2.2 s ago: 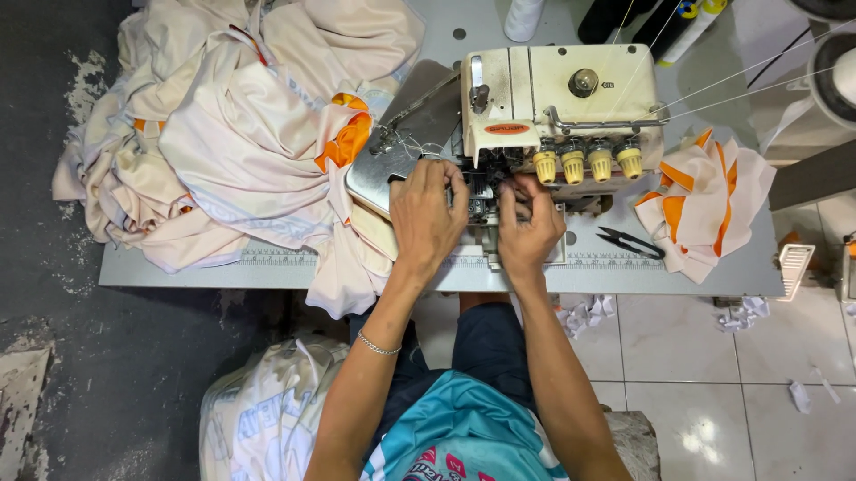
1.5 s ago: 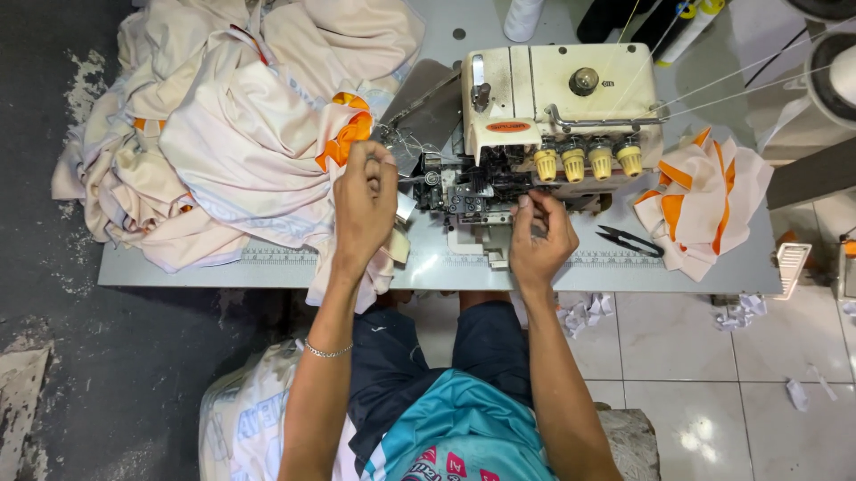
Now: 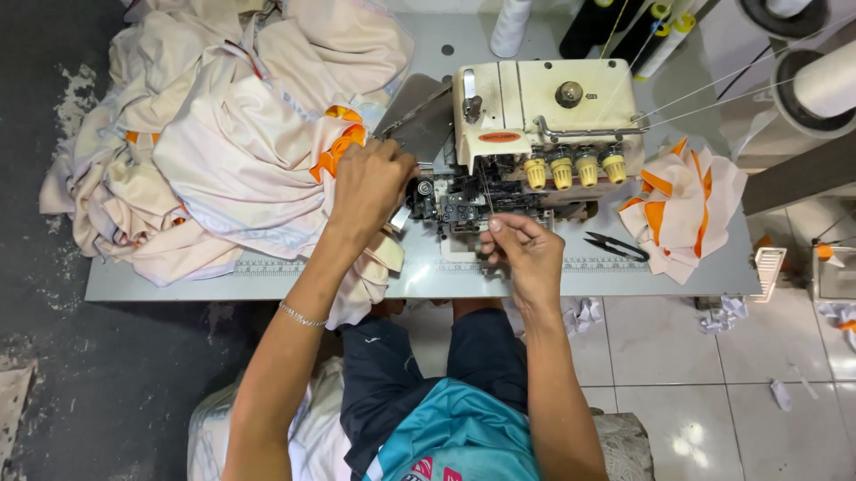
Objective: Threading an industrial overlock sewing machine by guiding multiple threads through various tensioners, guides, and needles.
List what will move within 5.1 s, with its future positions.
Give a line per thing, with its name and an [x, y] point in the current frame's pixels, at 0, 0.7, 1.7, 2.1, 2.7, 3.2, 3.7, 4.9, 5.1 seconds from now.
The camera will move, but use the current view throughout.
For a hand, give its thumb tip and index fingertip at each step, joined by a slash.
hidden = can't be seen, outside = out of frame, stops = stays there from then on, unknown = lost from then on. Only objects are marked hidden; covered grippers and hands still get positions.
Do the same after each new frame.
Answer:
black thread snips: [617, 247] [617, 247] [617, 247] [617, 247] [617, 247] [617, 247] [617, 247] [614, 247] [556, 244]
white sewing thread: [490, 207] [472, 227] [466, 263] [468, 241] [460, 220] [464, 254] [484, 231] [475, 223] [479, 231]
left hand: [415, 173]/[406, 165] [481, 192]/[463, 185] [459, 264]/[470, 254] [445, 251]/[457, 248] [336, 77]/[336, 74] [480, 207]/[468, 194] [492, 267]/[481, 234] [478, 239]/[466, 213] [479, 243]/[475, 229]
right hand: [491, 222]/[492, 217] [467, 250]/[467, 245] [467, 287]/[462, 283] [471, 226]/[469, 219] [458, 238]/[454, 239] [452, 302]/[447, 302] [485, 207]/[480, 206] [602, 248]/[604, 242] [554, 238]/[551, 229]

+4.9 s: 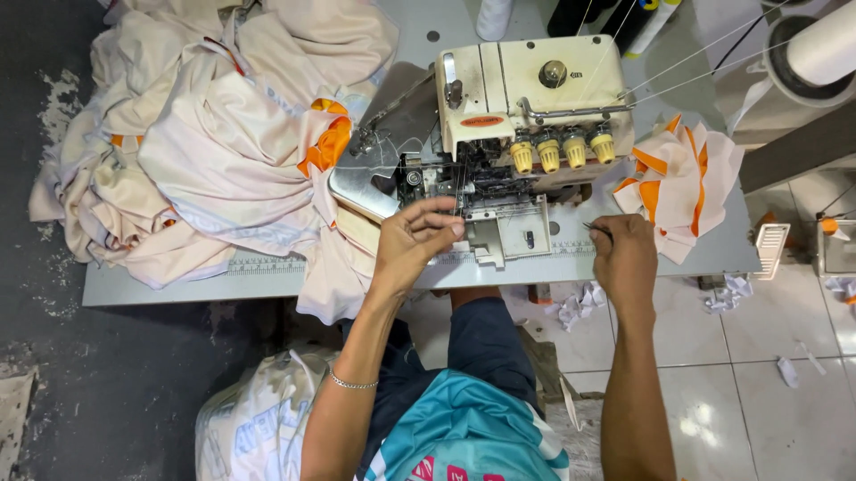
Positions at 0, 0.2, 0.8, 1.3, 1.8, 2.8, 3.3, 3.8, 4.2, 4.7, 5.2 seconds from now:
black thread snips: [605, 231] [543, 230] [480, 266] [521, 263] [498, 274] [602, 241] stops
white sewing thread: [460, 214] [465, 221] [440, 249] [463, 258] [474, 260] [468, 211] [464, 215] [461, 211] [464, 216] [466, 207] [466, 196]
left hand: [463, 230]/[452, 204] [465, 234]/[461, 219] [435, 242]/[438, 228] [470, 284]/[473, 246] [485, 294]/[480, 241] [424, 241]/[459, 213] [430, 242]/[459, 216] [410, 232]/[449, 210] [405, 213]/[463, 208] [397, 203]/[463, 203] [398, 199]/[394, 178]
right hand: [593, 233]/[595, 226] [542, 224]/[539, 215] [448, 255]/[447, 261] [513, 271]/[502, 258] [481, 265]/[470, 258] [657, 156]/[650, 149] [625, 112]/[611, 101] [630, 130]/[622, 103] [475, 231]/[471, 224] [470, 214]/[459, 219] [470, 199]/[471, 196]

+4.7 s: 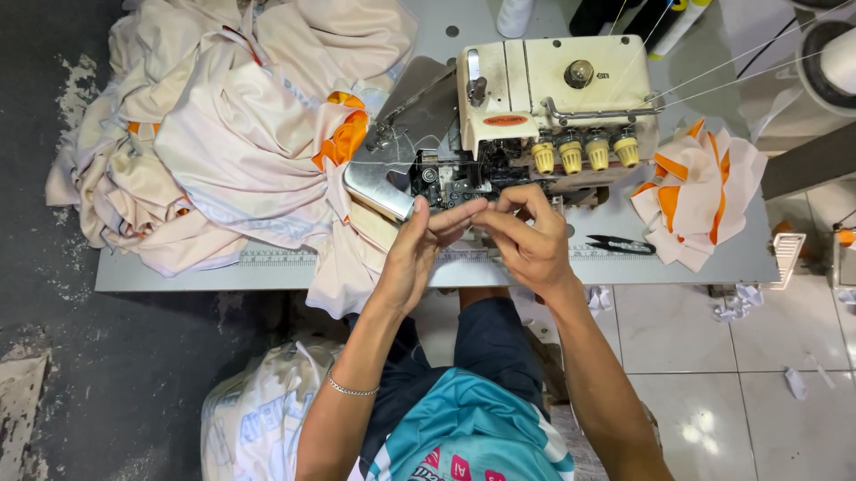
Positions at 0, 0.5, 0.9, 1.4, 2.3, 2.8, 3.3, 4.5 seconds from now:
white sewing thread: [484, 204] [483, 194] [485, 196] [483, 202] [478, 177] stops
left hand: [415, 198]/[480, 201] [415, 194]/[412, 173] [484, 198]/[480, 189] [486, 208]/[482, 207] [413, 174]/[406, 159] [441, 162]/[438, 127] [456, 165]/[445, 116] [445, 157]/[417, 106]
right hand: [487, 212]/[476, 217] [487, 196]/[488, 193] [484, 204]/[488, 197] [475, 212]/[484, 205] [484, 180]/[482, 180] stops

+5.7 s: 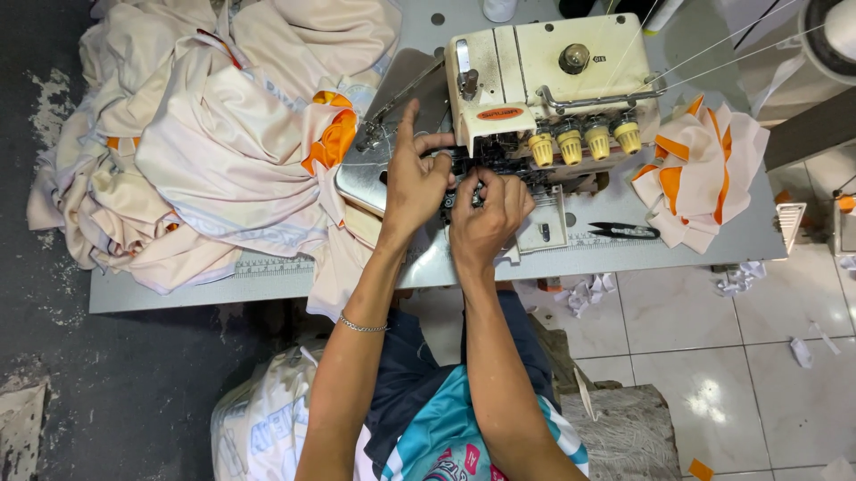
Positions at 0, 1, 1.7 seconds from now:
left hand: [442, 158]/[409, 104] [457, 156]/[433, 108] [452, 155]/[439, 110]

